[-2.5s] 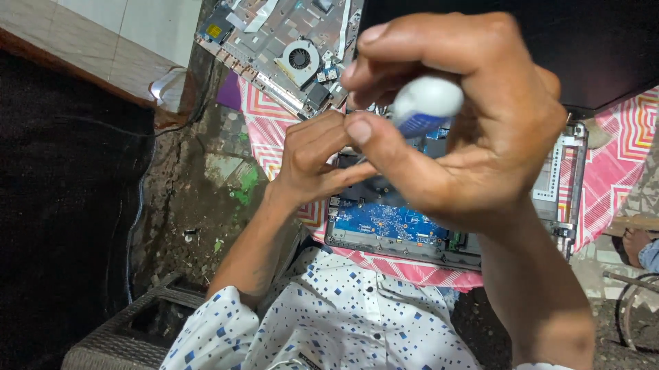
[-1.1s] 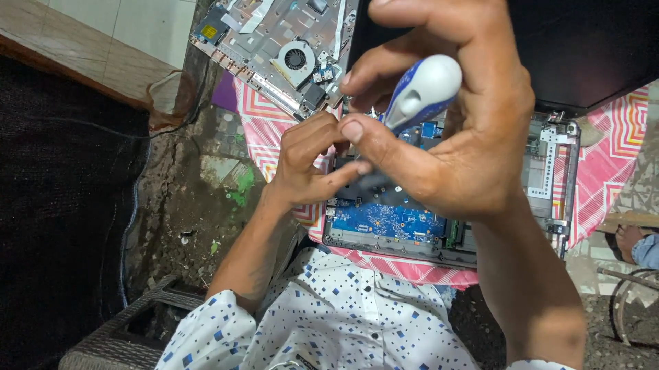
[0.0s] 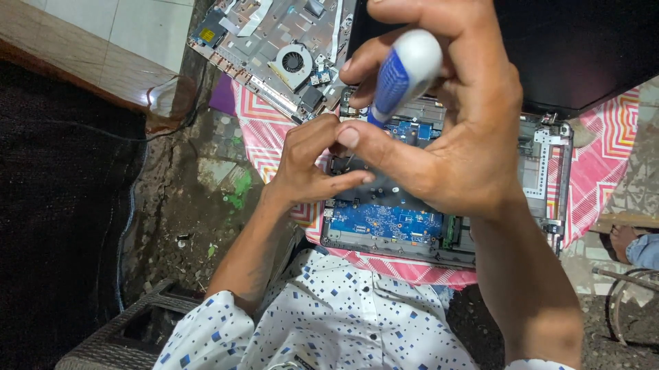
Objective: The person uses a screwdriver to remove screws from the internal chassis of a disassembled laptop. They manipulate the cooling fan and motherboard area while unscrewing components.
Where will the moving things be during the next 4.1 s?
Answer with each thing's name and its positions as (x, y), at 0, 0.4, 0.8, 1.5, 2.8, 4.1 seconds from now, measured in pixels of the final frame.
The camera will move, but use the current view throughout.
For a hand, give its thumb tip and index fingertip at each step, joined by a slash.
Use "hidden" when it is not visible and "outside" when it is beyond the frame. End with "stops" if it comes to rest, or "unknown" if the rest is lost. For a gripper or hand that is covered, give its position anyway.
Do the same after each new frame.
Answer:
blue and white screwdriver: (389, 98) (355, 103) (394, 115) outside (598, 220) outside
left hand: (372, 173)/(352, 145) (364, 153)/(344, 156) (404, 169)/(383, 165) (395, 207)/(410, 189) (422, 229)/(430, 222) (448, 217)/(460, 216)
right hand: (337, 125)/(387, 12) (348, 159)/(379, 54) (390, 170)/(426, 77) outside (645, 219)/outside outside

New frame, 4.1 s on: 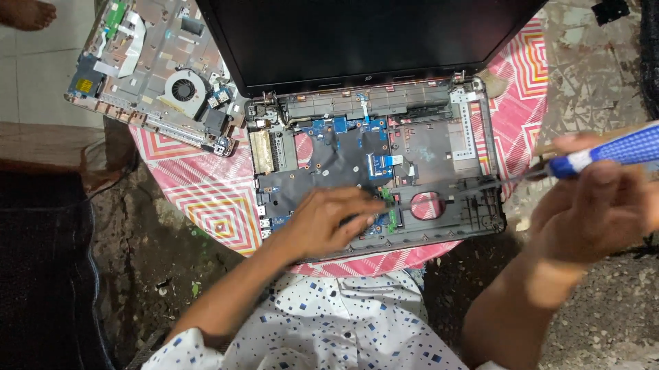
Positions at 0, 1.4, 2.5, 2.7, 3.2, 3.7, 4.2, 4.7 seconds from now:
blue and white screwdriver: (558, 168) (502, 57) (480, 73) (485, 70) (495, 63) (512, 64) (520, 64) (519, 53)
left hand: (369, 211)/(388, 203) (395, 139)/(404, 134) (423, 138)/(397, 132) (419, 142)/(417, 121) (426, 135)/(399, 130) (429, 138)/(414, 129) (432, 136)/(417, 124) (402, 123)/(399, 119)
right hand: (607, 165)/(615, 158) outside (438, 94)/(461, 55) (442, 90)/(444, 81) (440, 97)/(443, 95) (438, 100)/(439, 97) (438, 103)/(434, 96) (449, 98)/(435, 103)

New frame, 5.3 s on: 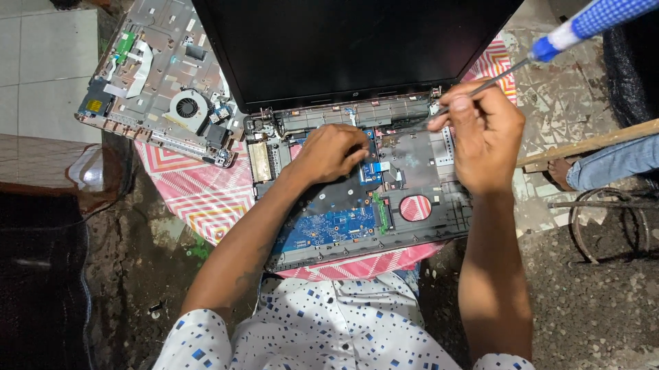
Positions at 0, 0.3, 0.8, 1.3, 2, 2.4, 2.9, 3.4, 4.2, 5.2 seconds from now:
blue and white screwdriver: (543, 49) (555, 45) (549, 45) (474, 62) (489, 115) (480, 124) (490, 120) (465, 128) (459, 103) (479, 129)
left hand: (365, 153)/(362, 153) (372, 139)/(380, 134) (379, 155)/(387, 147) (387, 167)/(397, 165) (391, 169)/(400, 165) (390, 170)/(400, 167) (388, 168)/(399, 165) (400, 172)/(392, 170) (406, 172)/(384, 167) (398, 170)/(391, 167)
right hand: (462, 96)/(444, 104) (468, 97)/(450, 104) (459, 98)/(447, 104) (513, 90)/(579, 35) (512, 99)/(570, 52) (530, 98)/(572, 55) (539, 85)/(546, 73) (518, 134)/(529, 71) (402, 141)/(406, 145) (404, 145)/(399, 139)

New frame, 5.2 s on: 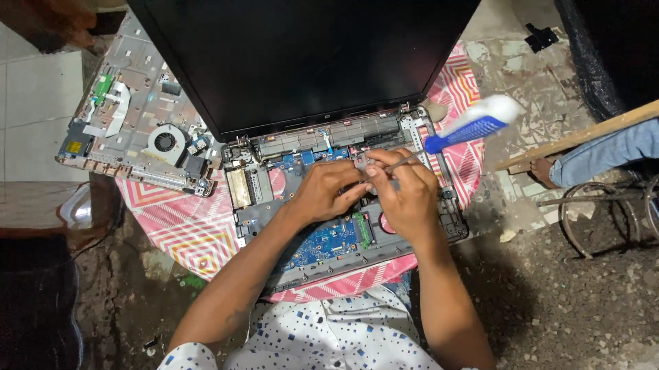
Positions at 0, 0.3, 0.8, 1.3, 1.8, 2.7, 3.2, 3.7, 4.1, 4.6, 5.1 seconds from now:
blue and white screwdriver: (438, 143) (463, 138) (521, 114) (513, 137) (503, 179) (296, 79) (285, 63) (270, 65) (278, 67) (276, 67) (268, 74)
left hand: (370, 186)/(365, 184) (370, 188)/(373, 182) (342, 196)/(349, 189) (334, 212)/(335, 215) (336, 227)/(341, 223) (285, 158)/(293, 154) (283, 155)/(288, 147) stops
right hand: (370, 163)/(365, 158) (384, 161)/(374, 171) (415, 154)/(399, 170) (421, 170)/(401, 183) (420, 197)/(398, 207) (313, 58)/(343, 37) (284, 19)/(324, 44) (257, 23)/(294, 39) (265, 23)/(301, 29) (267, 24)/(296, 33) (252, 28)/(282, 34)

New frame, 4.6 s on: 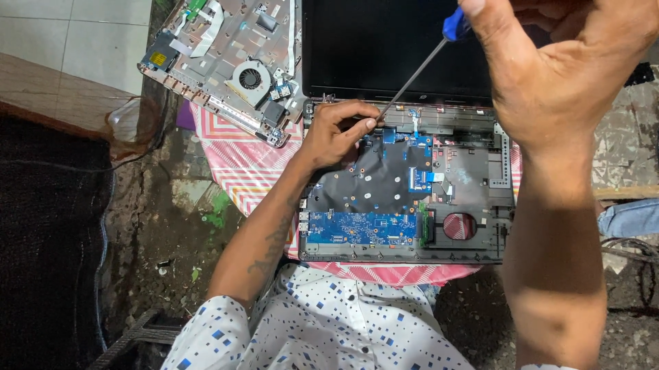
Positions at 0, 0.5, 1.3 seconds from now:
blue and white screwdriver: (454, 27) (445, 32) (469, 41)

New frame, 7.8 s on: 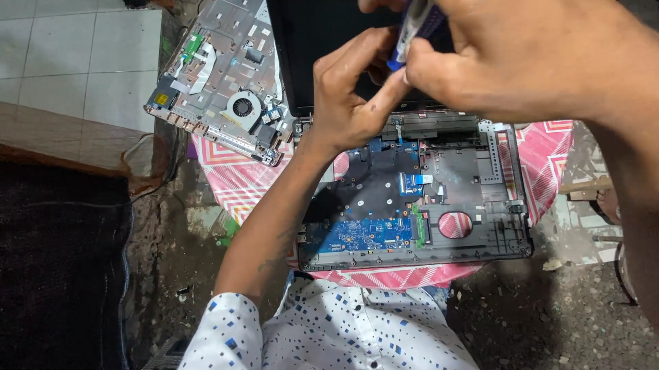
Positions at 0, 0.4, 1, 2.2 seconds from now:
blue and white screwdriver: (401, 57) (399, 51) (384, 56) (572, 156)
left hand: (412, 73)/(405, 43) (411, 71)/(406, 35) (408, 69)/(399, 51) (357, 177)/(358, 174)

